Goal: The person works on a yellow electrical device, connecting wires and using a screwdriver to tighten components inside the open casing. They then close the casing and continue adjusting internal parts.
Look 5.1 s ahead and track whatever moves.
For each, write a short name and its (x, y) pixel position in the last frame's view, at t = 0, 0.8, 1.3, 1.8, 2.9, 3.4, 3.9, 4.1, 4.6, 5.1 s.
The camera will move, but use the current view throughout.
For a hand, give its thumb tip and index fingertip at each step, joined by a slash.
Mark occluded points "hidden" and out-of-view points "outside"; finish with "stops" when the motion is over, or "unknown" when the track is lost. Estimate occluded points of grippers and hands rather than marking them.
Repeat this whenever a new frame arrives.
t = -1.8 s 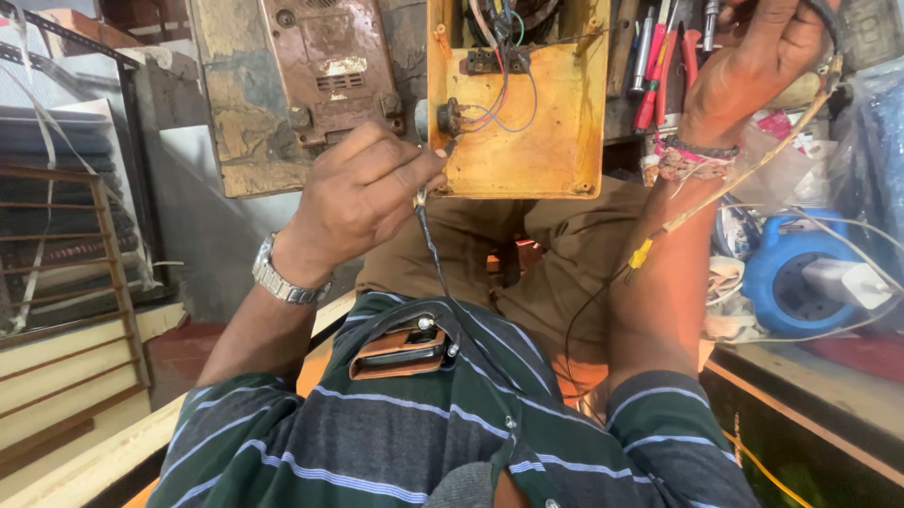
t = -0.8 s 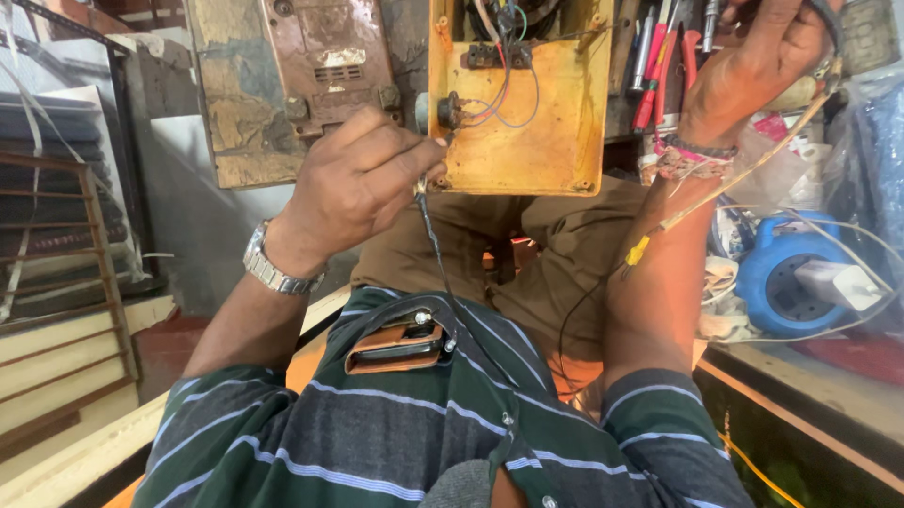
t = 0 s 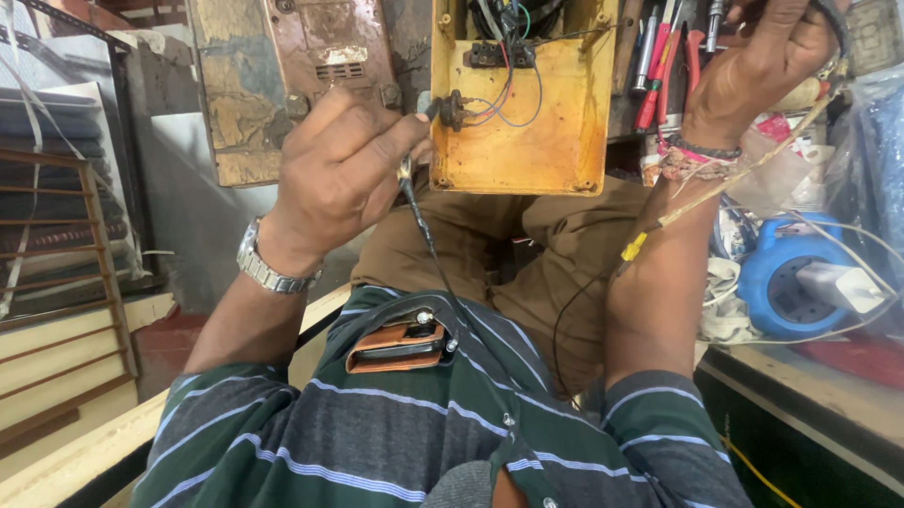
test probe with black lead: (415, 141) (420, 146) (422, 149) (421, 151) (415, 145) (418, 150) (420, 153) (420, 154) (422, 157) (430, 167)
left hand: (406, 143)/(422, 117) (416, 149)/(421, 127) (425, 153)/(428, 133) (426, 155)/(427, 135) (403, 139)/(424, 120) (419, 149)/(427, 134) (415, 152)/(429, 138) (414, 151)/(428, 137) (430, 168)/(429, 147) (426, 172)/(439, 146)
right hand: outside/(750, 15) outside/(761, 9) outside outside outside/(761, 2) outside outside outside/(765, 0) outside/(756, 14) outside/(772, 4)

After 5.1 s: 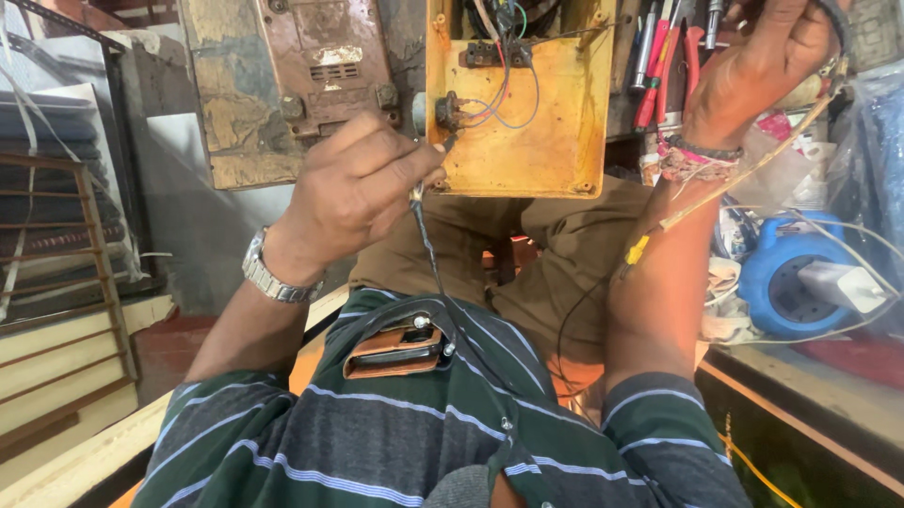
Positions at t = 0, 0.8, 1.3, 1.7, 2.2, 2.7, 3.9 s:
test probe with beige lead: (836, 20) (829, 16) (836, 10) (845, 10) outside (845, 9) (828, 5)
right hand: outside/(773, 1) outside outside outside outside outside outside

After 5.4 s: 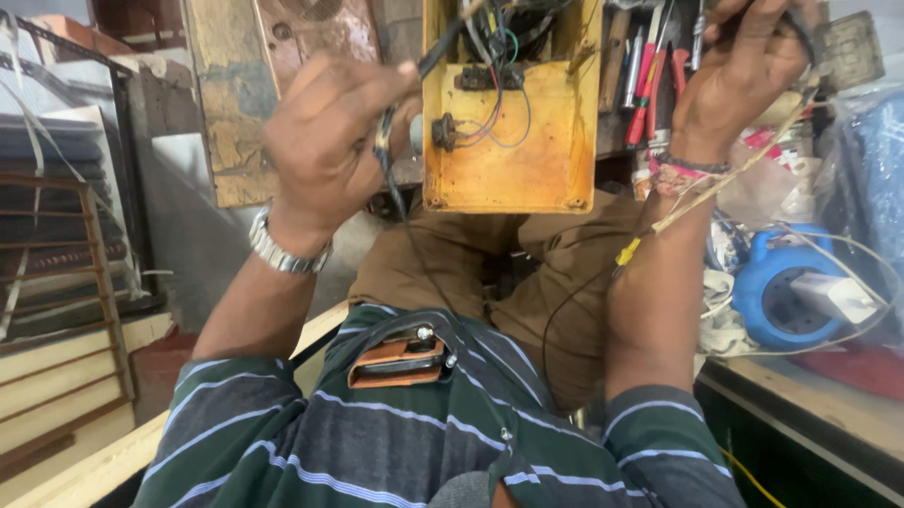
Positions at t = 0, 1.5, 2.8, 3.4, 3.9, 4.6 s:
test probe with black lead: (417, 76) (443, 6) outside outside outside (616, 189)
test probe with beige lead: (795, 23) outside outside outside outside (698, 165)
left hand: (415, 103)/(405, 77) outside outside outside (456, 17)/outside (607, 313)/(638, 205)
right hand: (775, 3)/(733, 18) (757, 1)/outside outside outside (777, 2)/outside (649, 257)/(658, 222)

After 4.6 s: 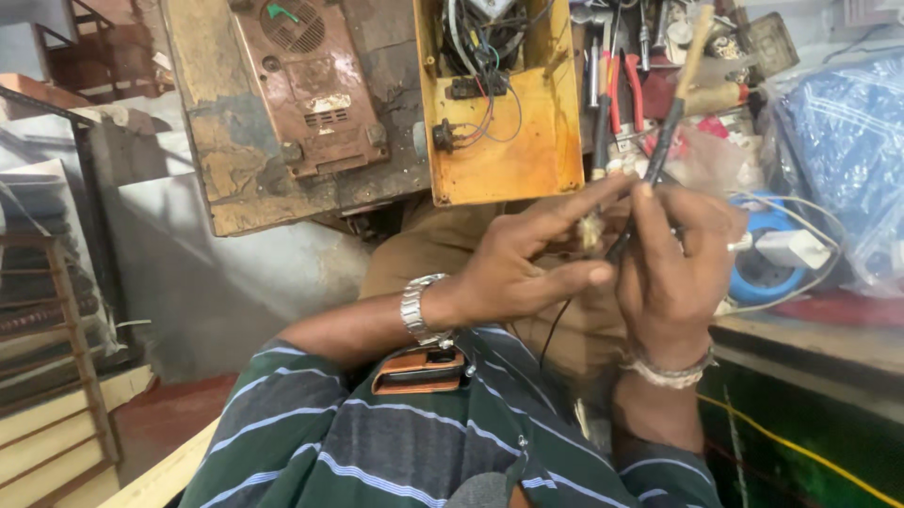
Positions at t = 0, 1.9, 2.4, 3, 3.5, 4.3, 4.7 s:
test probe with black lead: (599, 162) (652, 203) (708, 234) hidden hidden hidden hidden
test probe with beige lead: (667, 134) (638, 251) (708, 244) hidden hidden hidden hidden
left hand: (603, 275)/(620, 174) (629, 260)/(646, 215) (679, 303)/(686, 249) (489, 344)/(497, 339) (461, 198)/(424, 135) (412, 146)/(385, 118) (468, 151)/(427, 43)

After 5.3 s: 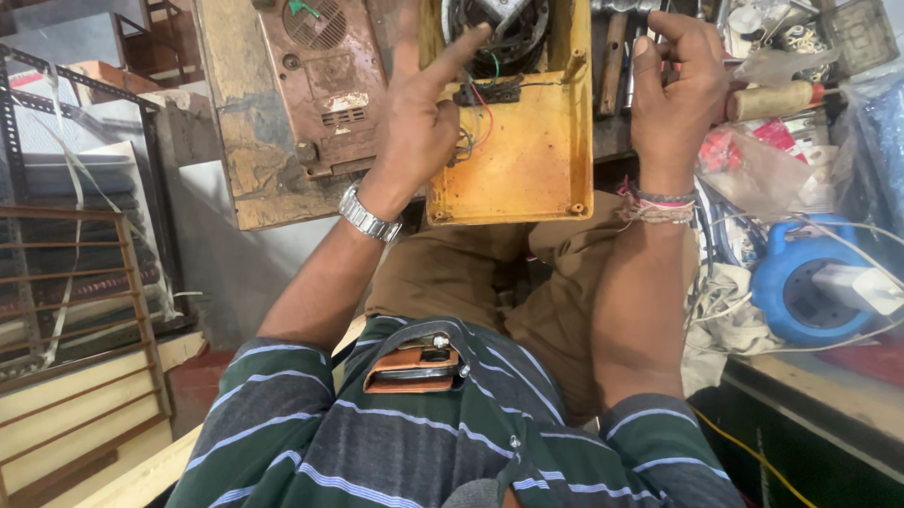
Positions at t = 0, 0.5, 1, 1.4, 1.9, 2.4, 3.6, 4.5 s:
left hand: (435, 103)/(479, 34) (448, 100)/(442, 92) (433, 111)/(427, 101) (432, 104)/(424, 96) (435, 105)/(428, 96) (414, 95)/(422, 60) (510, 41)/(510, 17) (522, 76)/(497, 38)
right hand: (643, 45)/(654, 22) (634, 40)/(645, 20) (546, 50)/outside (590, 48)/(600, 38) (625, 21)/(632, 14) (561, 81)/(571, 70) (547, 96)/(550, 78) (544, 105)/(543, 90)

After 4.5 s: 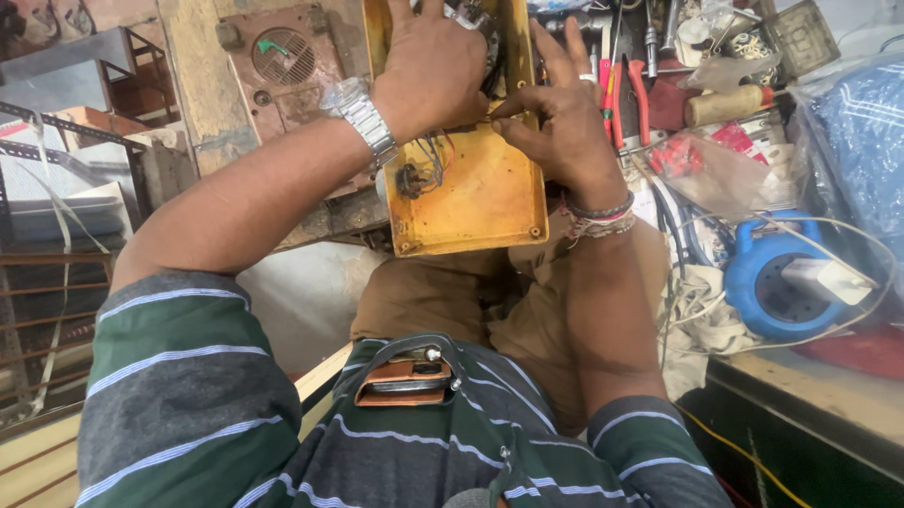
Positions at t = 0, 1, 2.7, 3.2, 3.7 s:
left hand: (482, 104)/(456, 71) (489, 46)/(482, 35) (479, 46)/(504, 22) unknown
right hand: (503, 128)/(501, 115) (513, 102)/(511, 89) (568, 56)/(576, 32) (567, 62)/(576, 43) (564, 62)/(570, 47)

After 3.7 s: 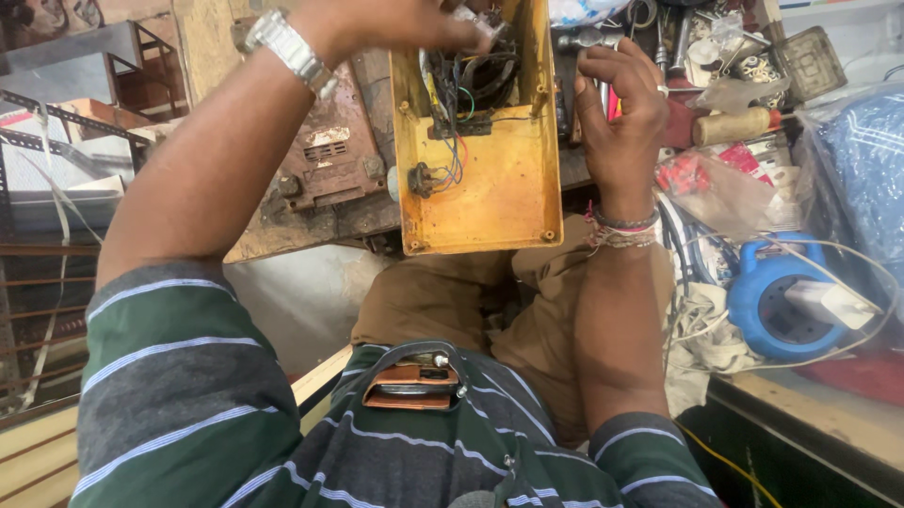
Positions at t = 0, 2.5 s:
yellow appliance casing with motor: (475, 121) (486, 175)
left hand: (478, 40)/(475, 20) (389, 182)/(394, 163)
right hand: (580, 77)/(587, 63) (643, 85)/(671, 105)

